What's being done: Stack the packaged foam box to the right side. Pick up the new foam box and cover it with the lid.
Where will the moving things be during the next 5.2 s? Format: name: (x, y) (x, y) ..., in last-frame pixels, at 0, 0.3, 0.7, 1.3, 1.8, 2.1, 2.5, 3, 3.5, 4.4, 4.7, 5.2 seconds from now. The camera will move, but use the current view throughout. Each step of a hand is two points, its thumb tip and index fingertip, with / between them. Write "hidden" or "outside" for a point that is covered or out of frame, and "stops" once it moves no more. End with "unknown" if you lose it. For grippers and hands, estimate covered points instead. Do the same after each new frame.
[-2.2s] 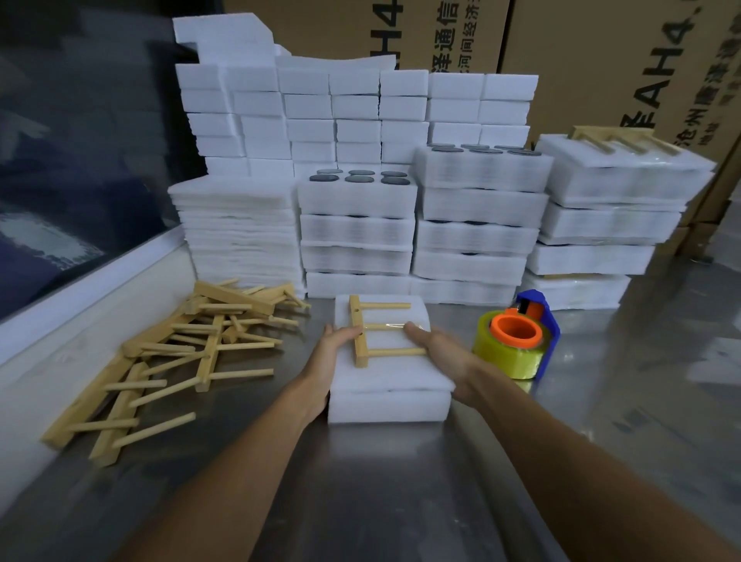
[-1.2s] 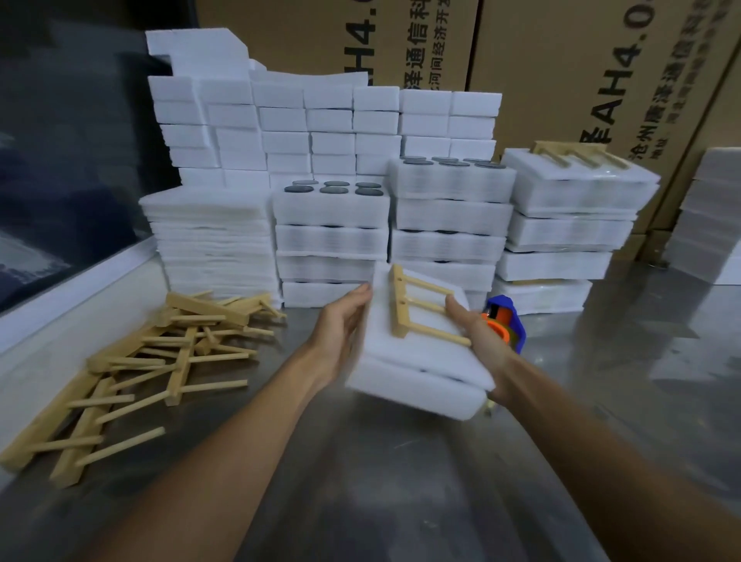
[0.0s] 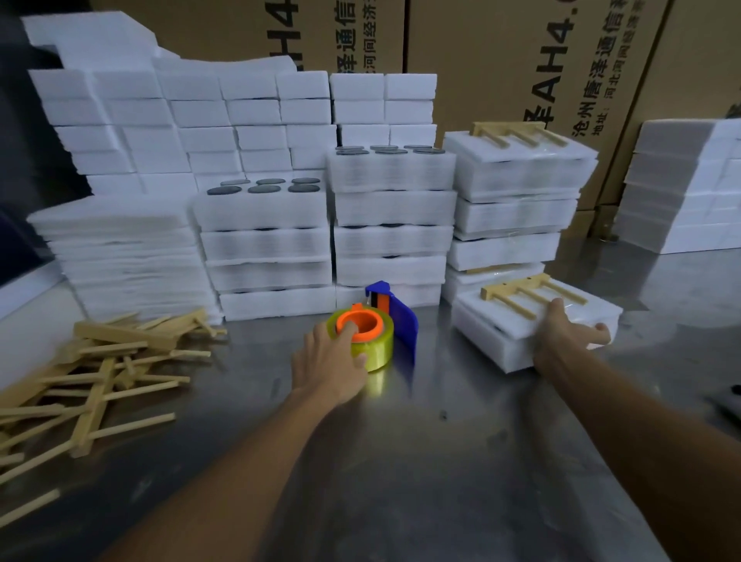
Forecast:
packaged foam box with taped wooden rack: (533, 319) (517, 313) (515, 312) (520, 309) (501, 314) stops
blue and orange tape dispenser: (369, 331) (362, 331) (365, 330) (365, 332) (354, 332) stops
foam tray with six glass cups: (391, 167) (391, 167) (391, 167) (391, 167) (391, 167) (391, 167) (384, 167) (382, 157) (322, 232) (261, 398) (273, 396) (301, 393)
left hand: (362, 350)/(354, 324) (354, 353)/(348, 326) (354, 353)/(346, 325) (357, 355)/(345, 320) (331, 393)/(318, 365) (315, 381)/(297, 372) (313, 363)/(292, 357) (310, 359)/(292, 351) (228, 294)/(255, 324) (220, 398)/(226, 391) (235, 373)/(224, 389) (257, 371)/(256, 369)
right hand: (558, 293)/(598, 323) (539, 300)/(569, 329) (511, 307)/(523, 336) (535, 309)/(538, 330) (425, 338)/(422, 339) (393, 228)/(401, 211) (374, 188)/(386, 145) (374, 165)/(395, 150) (368, 263)/(369, 231) (331, 379)/(301, 354) (310, 378)/(310, 367) (330, 361)/(342, 337)

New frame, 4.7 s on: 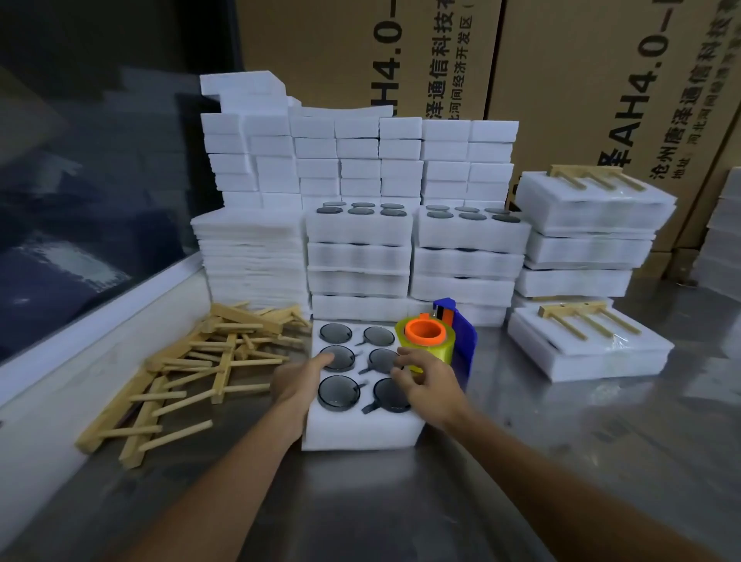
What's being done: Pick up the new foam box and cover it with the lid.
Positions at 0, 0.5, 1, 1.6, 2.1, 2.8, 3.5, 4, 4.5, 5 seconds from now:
foam tray with six glass cups: (361, 380) (382, 382) (382, 384) (382, 432) stops
thin white foam sheet lid: (248, 218) (248, 218) (248, 218) (248, 218) (250, 218) (267, 231) (396, 278) (380, 357) (378, 367) (375, 367)
left hand: (335, 356)/(323, 369) (350, 358)/(348, 357) (345, 354)/(340, 336) (300, 259)/(293, 239) (280, 244)/(278, 224) (301, 261)/(314, 262) (347, 244)/(334, 221) (355, 333)/(334, 310) (354, 341)/(332, 327) (352, 338)/(336, 325)
right hand: (393, 369)/(392, 362) (409, 359)/(418, 341) (415, 354)/(411, 352) (443, 358)/(446, 375) (444, 351)/(441, 371) (447, 357)/(446, 377) (425, 270)/(426, 262) (392, 338)/(410, 317) (396, 347)/(410, 334) (395, 346)/(411, 339)

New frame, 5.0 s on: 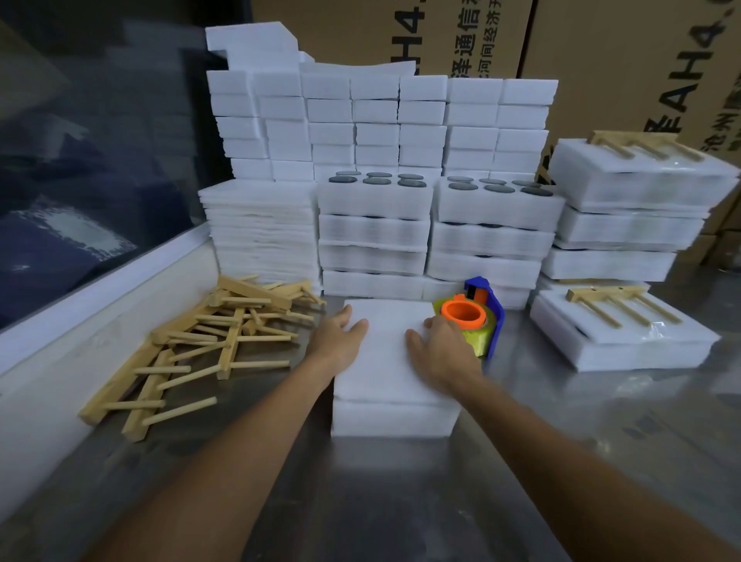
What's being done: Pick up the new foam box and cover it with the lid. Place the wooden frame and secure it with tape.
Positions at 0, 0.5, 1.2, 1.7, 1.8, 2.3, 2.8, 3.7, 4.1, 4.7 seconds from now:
wooden three-peg frame: (245, 340) (245, 340) (245, 340) (245, 340) (239, 339) (249, 321) (315, 287) (382, 304) (396, 309) (380, 338)
left hand: (363, 317)/(347, 303) (356, 322)/(348, 305) (371, 312)/(360, 302) (284, 341)/(287, 328) (283, 341)/(289, 328) (282, 334)/(291, 320) (294, 265)/(315, 260) (409, 291)/(412, 273) (387, 288)/(361, 267) (364, 314)/(360, 313)
right hand: (409, 328)/(427, 321) (408, 330)/(420, 318) (397, 332)/(421, 309) (396, 331)/(415, 325) (396, 330)/(416, 324) (396, 328)/(416, 317) (396, 329)/(418, 313) (411, 275)/(399, 290) (427, 301)/(421, 308) (408, 323)/(411, 338)

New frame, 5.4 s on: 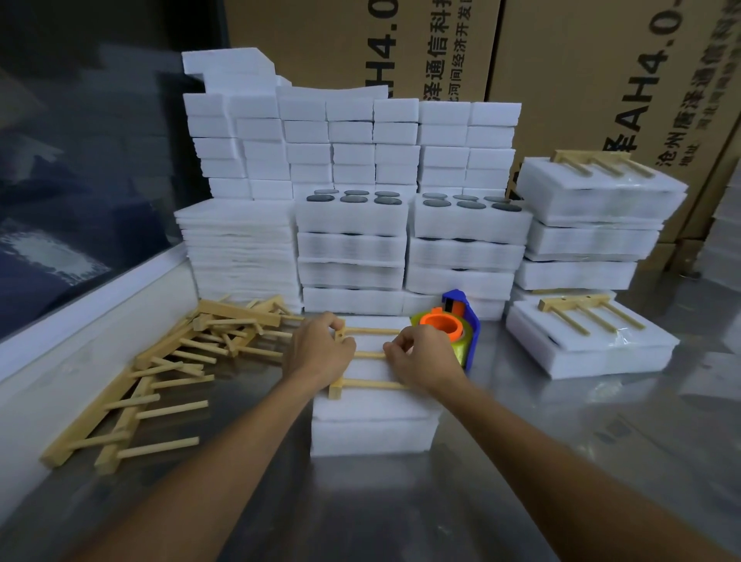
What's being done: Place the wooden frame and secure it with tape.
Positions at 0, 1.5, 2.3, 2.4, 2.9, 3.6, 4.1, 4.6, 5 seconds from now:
blue and orange tape dispenser: (449, 328) (453, 278) (399, 294) (403, 298) (414, 294) (422, 289) (405, 281) (393, 307) (373, 317)
wooden three-peg frame: (361, 356) (362, 360) (343, 362) stops
left hand: (350, 334)/(344, 325) (393, 325)/(351, 312) (382, 299)/(387, 310) (386, 305)/(390, 314) (370, 280)/(379, 280) (361, 289)/(366, 295) (320, 271)/(324, 281) (282, 318)/(294, 324) (274, 349)/(285, 353)
right hand: (387, 341)/(393, 354) (439, 323)/(450, 300) (452, 255)/(433, 284) (439, 268)/(413, 309) (424, 245)/(414, 289) (391, 254)/(427, 278) (390, 258)/(421, 263) (368, 296)/(407, 287) (353, 314)/(394, 299)

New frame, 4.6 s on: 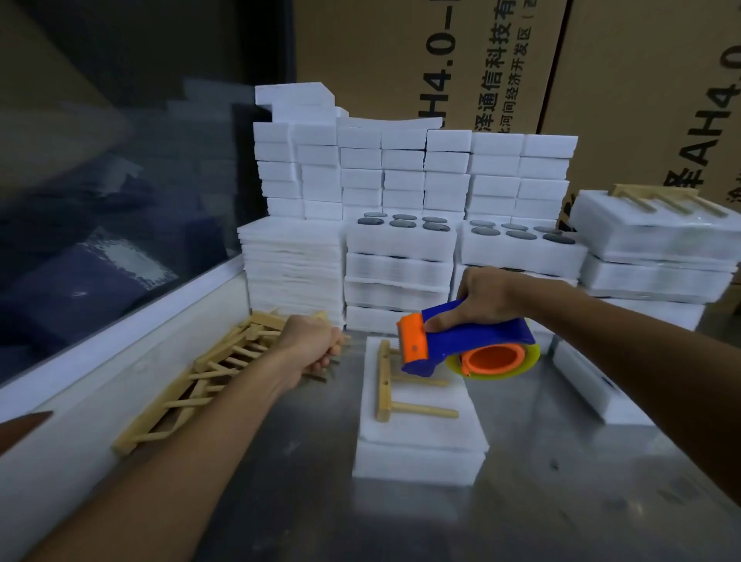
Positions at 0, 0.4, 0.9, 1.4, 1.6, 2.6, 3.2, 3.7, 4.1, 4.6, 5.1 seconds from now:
blue and orange tape dispenser: (475, 343) (455, 352) (454, 354) (452, 355) (453, 355) (550, 352) (580, 357) (563, 379) (528, 381) (529, 392) (535, 403)
wooden three-peg frame: (399, 382) (399, 382) (399, 382) (399, 382) (399, 382) (410, 376) stops
left hand: (332, 335)/(342, 342) (321, 364)/(332, 369) (352, 384)/(350, 399) (359, 392)/(354, 395) (369, 338)/(366, 337) (428, 401)/(394, 327) stops
right hand: (419, 321)/(456, 315) (402, 337)/(441, 325) (400, 337)/(438, 323) (397, 338)/(435, 328) (398, 339)/(435, 330) (496, 327)/(533, 333) (533, 325)/(559, 339) (514, 358)/(544, 360) (469, 373)/(500, 347) (471, 374)/(507, 370) (478, 381)/(511, 384)

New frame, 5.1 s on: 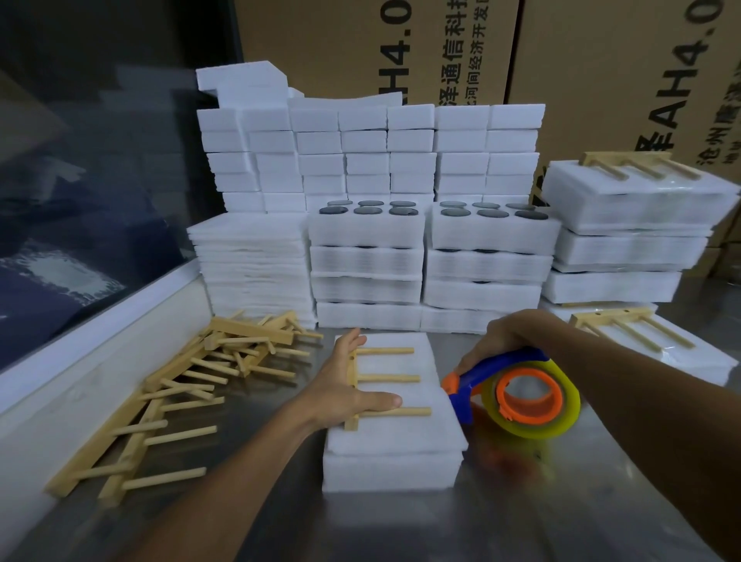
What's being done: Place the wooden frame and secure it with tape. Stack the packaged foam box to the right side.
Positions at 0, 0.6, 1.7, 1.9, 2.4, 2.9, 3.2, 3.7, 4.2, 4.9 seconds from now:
blue and orange tape dispenser: (514, 392) (497, 355) (511, 372) stops
foam tray with six glass cups: (391, 470) (391, 470) (391, 469) (392, 469) (392, 468) (392, 459) (443, 413) (650, 353) (661, 330) (660, 340)
thin white foam sheet lid: (394, 392) (394, 392) (391, 394) (391, 393) (392, 393) (395, 373) (459, 340) (662, 306) stops
wooden three-peg frame: (375, 379) (376, 379) (376, 378) (377, 377) (378, 377) (381, 352) (447, 313) (643, 288) stops
left hand: (398, 399)/(362, 327) (399, 397)/(362, 328) (358, 349)/(364, 349) (354, 348)/(373, 354) (353, 348)/(377, 356) (372, 340)/(344, 317) (386, 308)/(381, 314) (386, 403)/(373, 394) (402, 431)/(380, 406) (398, 427)/(382, 403)
right hand: (454, 372)/(490, 372) (471, 340)/(514, 346) (418, 346)/(419, 356) (421, 351)/(419, 364) (415, 349)/(409, 371) (429, 349)/(412, 346) (500, 328)/(470, 334) (712, 305)/outside (698, 284)/(731, 348) (659, 297)/(711, 348)

